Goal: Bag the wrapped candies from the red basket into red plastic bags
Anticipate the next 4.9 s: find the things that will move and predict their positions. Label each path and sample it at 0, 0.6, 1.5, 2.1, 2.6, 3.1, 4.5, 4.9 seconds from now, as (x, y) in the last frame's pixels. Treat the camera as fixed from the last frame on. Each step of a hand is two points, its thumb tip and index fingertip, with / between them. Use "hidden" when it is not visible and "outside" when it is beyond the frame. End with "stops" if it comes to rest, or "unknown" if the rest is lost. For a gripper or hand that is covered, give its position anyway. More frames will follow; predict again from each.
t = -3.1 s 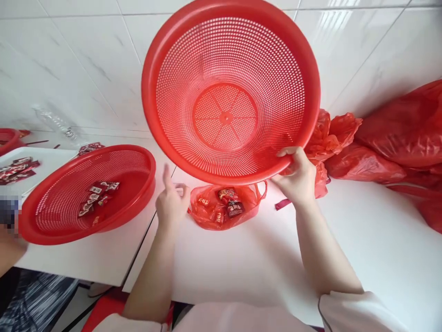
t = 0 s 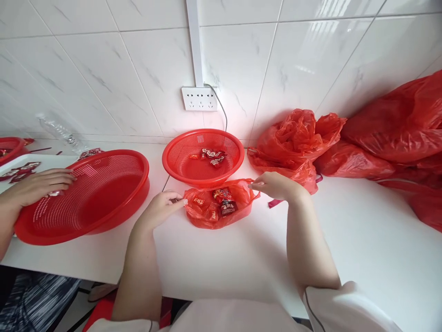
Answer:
red plastic bag filled with candies: (219, 204) (220, 204) (212, 204) (220, 211) (228, 199) (237, 199) (358, 198) (358, 198)
left hand: (187, 204)/(181, 207) (226, 198)/(226, 166) (222, 184)/(231, 177) (217, 181)/(225, 178) (211, 182)/(225, 168) (181, 175)/(192, 173) (207, 194)/(206, 187) (212, 197)/(200, 188)
right hand: (248, 185)/(254, 192) (253, 180)/(243, 177) (240, 201)/(236, 200) (230, 185)/(220, 175) (270, 162)/(263, 162) (368, 135)/(338, 145) (366, 185)/(363, 187) (219, 204)/(225, 198)

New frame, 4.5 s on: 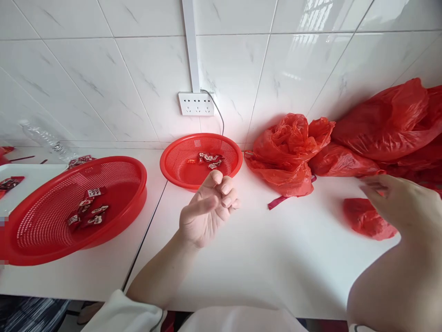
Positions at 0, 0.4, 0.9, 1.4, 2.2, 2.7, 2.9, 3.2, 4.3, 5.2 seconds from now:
left hand: (220, 199)/(214, 191) (224, 201)/(211, 193) (223, 196)/(208, 194) (226, 198)/(214, 199) (228, 200)/(219, 197) (229, 196)/(220, 196) (230, 198)/(222, 198) (231, 202)/(225, 201) (210, 182)/(211, 188) (218, 187)/(219, 191)
right hand: (361, 184)/(358, 185) (232, 208)/(236, 202) (227, 211)/(232, 203) (229, 213)/(235, 203) (233, 206)/(238, 202) (232, 204)/(240, 199) (235, 205)/(242, 200) (236, 202)/(242, 200) unknown

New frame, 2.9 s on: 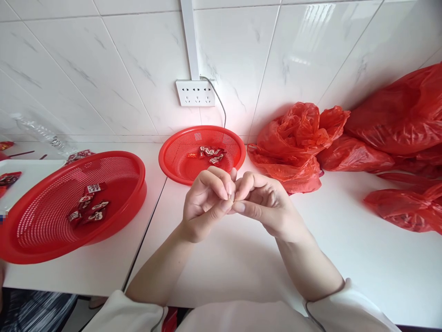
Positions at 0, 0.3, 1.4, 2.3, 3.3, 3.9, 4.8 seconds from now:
red plastic bag: hidden hidden hidden (291, 157) (279, 127) (201, 145) (231, 207)
bunch of empty red plastic bags: (294, 148) (294, 148) (294, 148) (297, 148) (290, 172) (287, 162) (296, 163)
left hand: (232, 203)/(222, 203) (232, 207)/(226, 207) (209, 182)/(211, 188) (219, 186)/(220, 191) (246, 194)/(236, 160) (206, 163)/(206, 156) (195, 189)/(195, 193)

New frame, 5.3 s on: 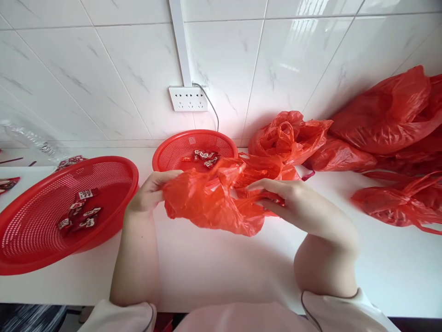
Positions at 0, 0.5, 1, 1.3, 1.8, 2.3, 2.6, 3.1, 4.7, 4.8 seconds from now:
red perforated plastic basket: (195, 157) (195, 157) (195, 157) (195, 157) (195, 157) (195, 157) (195, 157) (195, 157) hidden (189, 135)
red plastic bag: (213, 201) (225, 220) (223, 205) (218, 215) (217, 226) (217, 222) (215, 225) (208, 236) stops
dark red candy with white label: hidden hidden hidden hidden hidden hidden hidden hidden (213, 191) (215, 201)
left hand: (177, 192)/(181, 193) (224, 225)/(229, 232) (210, 226)/(205, 193) (211, 221)/(208, 229) (208, 216)/(203, 215) (207, 230)/(213, 204) (205, 230)/(209, 205) (174, 175)/(169, 196) unknown
right hand: (263, 202)/(248, 193) (246, 199)/(233, 198) (275, 178)/(270, 164) (227, 220)/(226, 224) (230, 224)/(221, 224) (246, 226)/(229, 201) (239, 218)/(229, 209) (220, 217)/(215, 209) (218, 192)/(210, 189) (219, 200)/(213, 198)

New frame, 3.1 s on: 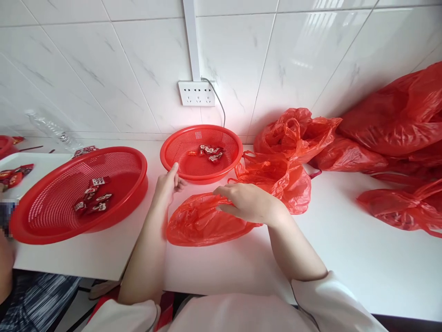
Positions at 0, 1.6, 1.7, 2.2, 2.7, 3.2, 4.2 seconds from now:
red perforated plastic basket: (202, 154) hidden (194, 128) (214, 135) (211, 134) stops
dark red candy with white label: hidden (213, 179) (214, 187) (228, 227) stops
red and white wrapped candy: hidden hidden hidden hidden (218, 178) (209, 219) (209, 219)
right hand: (221, 205)/(217, 198) (220, 182)/(213, 179) (220, 189)/(215, 188) (225, 181)/(212, 174) (220, 180)/(216, 179) (221, 181)/(218, 181) (225, 188)/(218, 182)

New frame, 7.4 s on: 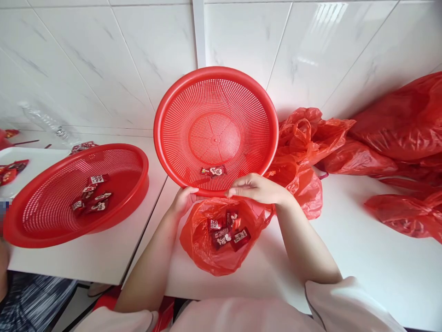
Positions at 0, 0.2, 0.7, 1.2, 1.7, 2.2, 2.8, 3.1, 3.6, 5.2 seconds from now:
red perforated plastic basket: (216, 131) (232, 133) (239, 137) (224, 132) (223, 132) (238, 137) (214, 131) (196, 125) (241, 81) (30, 275)
pinkish red and white candy: (217, 171) (223, 175) (225, 181) (228, 176) (216, 235) (216, 235) (216, 235) (216, 235) (216, 235) hidden
small dark red candy: (206, 171) (206, 171) (206, 171) (206, 171) (206, 171) (227, 179) (227, 222) (223, 223) (223, 223) hidden
left hand: (200, 186)/(207, 179) (204, 190)/(210, 180) (207, 193)/(213, 185) (202, 188)/(208, 178) (204, 188)/(210, 179) (204, 191)/(211, 187) (192, 186)/(191, 178) (196, 184)/(199, 174) (165, 179)/(132, 170) unknown
right hand: (232, 194)/(229, 197) (227, 183)/(221, 176) (221, 186)/(215, 173) (230, 178)/(223, 167) (229, 193)/(221, 192) (229, 184)/(226, 182) (233, 201)/(230, 201) (253, 174)/(244, 152) (268, 156)/(276, 145) (163, 233)/(165, 210)

